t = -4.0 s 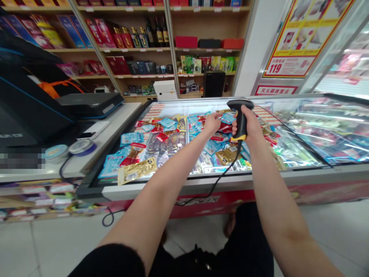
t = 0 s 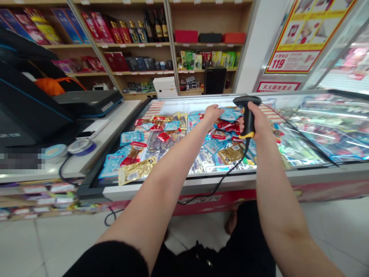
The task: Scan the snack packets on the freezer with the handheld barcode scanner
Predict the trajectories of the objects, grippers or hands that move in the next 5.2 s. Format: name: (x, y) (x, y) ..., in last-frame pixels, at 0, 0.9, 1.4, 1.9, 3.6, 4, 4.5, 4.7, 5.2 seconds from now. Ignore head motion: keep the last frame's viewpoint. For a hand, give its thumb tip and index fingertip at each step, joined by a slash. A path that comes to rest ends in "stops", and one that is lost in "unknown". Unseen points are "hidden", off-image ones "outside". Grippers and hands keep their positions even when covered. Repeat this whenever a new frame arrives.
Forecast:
black and yellow barcode scanner: (247, 114) (197, 123) (189, 128) (189, 127) (245, 114) (243, 119) (194, 125) (185, 127) (187, 125)
light blue snack packet: (172, 125) (171, 126) (172, 124) (168, 116) (228, 115) stops
red and gold snack packet: hidden hidden hidden hidden (169, 135) (169, 135) (169, 135) (168, 137) (170, 118)
right hand: (247, 100)/(240, 110) (191, 114)/(194, 123) (183, 122)/(186, 128) (183, 119)/(186, 128) (243, 101)/(239, 111) (240, 106)/(238, 116) (188, 116)/(190, 125) (178, 119)/(182, 127) (181, 115)/(184, 125)

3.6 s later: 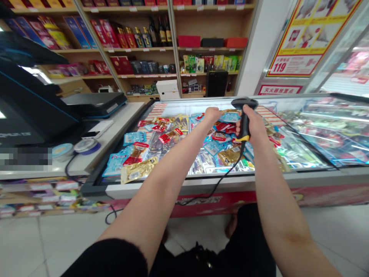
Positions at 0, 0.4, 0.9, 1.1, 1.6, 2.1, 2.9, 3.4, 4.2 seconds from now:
black and yellow barcode scanner: (244, 116) (243, 122) (195, 127) (186, 129) (188, 127) (187, 125) (188, 127) (196, 127) (248, 115)
red and gold snack packet: (172, 135) (172, 135) (172, 135) (170, 138) (172, 119) (172, 117) (171, 119) (176, 117) (210, 116)
left hand: (221, 114)/(221, 111) (200, 122)/(203, 117) (172, 136)/(171, 134) (171, 141)/(170, 136) (173, 128)/(170, 126) (171, 126)/(170, 123) (171, 126)/(169, 123) (176, 125)/(174, 122) (208, 120)/(207, 119)
right hand: (242, 104)/(239, 114) (240, 109)/(238, 118) (189, 118)/(191, 126) (180, 120)/(184, 128) (183, 117)/(185, 127) (181, 114)/(184, 126) (183, 115)/(185, 128) (192, 114)/(192, 126) (249, 101)/(243, 111)

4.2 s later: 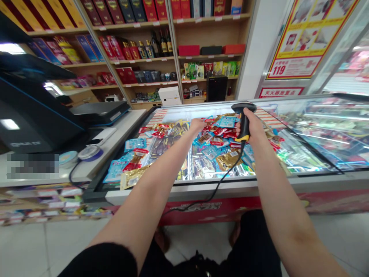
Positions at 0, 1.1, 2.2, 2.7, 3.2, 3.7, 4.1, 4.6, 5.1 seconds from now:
black and yellow barcode scanner: (244, 119) (199, 127) (200, 131) (199, 131) (200, 130) (201, 129) (201, 125) stops
red and gold snack packet: hidden hidden (151, 155) (164, 139) (173, 134) (185, 124) stops
shiny gold snack packet: hidden hidden (161, 145) (176, 132) stops
large gold snack packet: (134, 178) (134, 178) (147, 166) (163, 144) stops
light blue snack packet: (135, 144) (135, 144) (133, 150) (152, 131) stops
light blue snack packet: (116, 169) hidden (126, 161) (143, 142) (145, 145) stops
right hand: (244, 106)/(239, 115) (193, 117)/(195, 125) (195, 121)/(196, 129) (194, 122)/(195, 130) (195, 120)/(197, 129) (197, 119)/(197, 127) stops

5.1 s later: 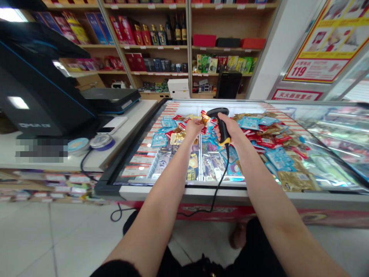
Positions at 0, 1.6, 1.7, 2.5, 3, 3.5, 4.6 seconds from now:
black and yellow barcode scanner: (221, 123) (284, 117) (286, 119) (212, 124) (208, 126) stops
red and gold snack packet: (204, 120) (256, 115) (258, 119) hidden hidden hidden hidden
left hand: (202, 126)/(202, 124) (250, 117)/(249, 114) (251, 120)/(252, 117) (191, 127)/(188, 127) (196, 133)/(186, 126) (187, 124)/(186, 120) (186, 122)/(185, 119)
right hand: (218, 113)/(218, 123) (288, 99)/(275, 112) (291, 101)/(278, 113) (208, 113)/(209, 121) (204, 117)/(204, 125) (205, 115)/(206, 125) (202, 116)/(206, 126)

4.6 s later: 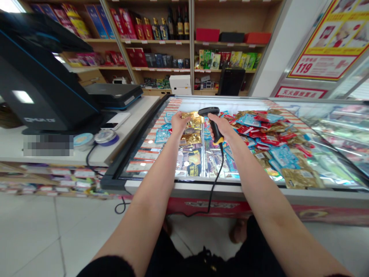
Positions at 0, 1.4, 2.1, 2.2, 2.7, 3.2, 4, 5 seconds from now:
black and yellow barcode scanner: (213, 122) (270, 118) (215, 121) (214, 121) (216, 120) (216, 121) (214, 122) (218, 121)
shiny gold snack packet: (192, 119) (234, 119) hidden hidden hidden hidden hidden hidden
large gold snack packet: (191, 138) (191, 138) (191, 137) (193, 132) (184, 113) (191, 118) stops
left hand: (189, 118)/(188, 115) (223, 125)/(228, 120) (189, 146)/(188, 136) (190, 143)/(189, 134) (188, 117)/(183, 115) (193, 120)/(186, 113) (195, 121)/(188, 114) (197, 120)/(188, 114)
right hand: (206, 112)/(210, 122) (270, 104)/(265, 116) (211, 112)/(212, 120) stops

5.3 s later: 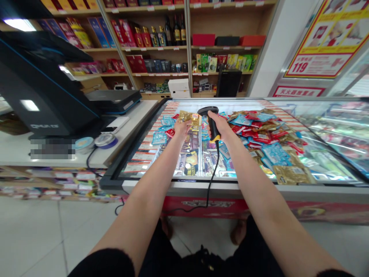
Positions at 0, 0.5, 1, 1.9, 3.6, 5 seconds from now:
black and yellow barcode scanner: (212, 122) (258, 110) (247, 115) (199, 126) (204, 125) (241, 122)
large gold snack packet: (189, 119) (226, 110) (225, 118) hidden hidden hidden
red and gold snack packet: (170, 132) (170, 132) (170, 132) (180, 124) (186, 121) hidden
left hand: (193, 122)/(185, 116) (229, 109)/(222, 104) (215, 122)/(213, 116) (181, 131)/(180, 129) (188, 128)/(187, 125) (203, 122)/(204, 117)
right hand: (208, 110)/(209, 120) (257, 95)/(252, 107) (244, 101)/(242, 112) (195, 116)/(196, 125) (201, 113)/(201, 123) (239, 107)/(235, 117)

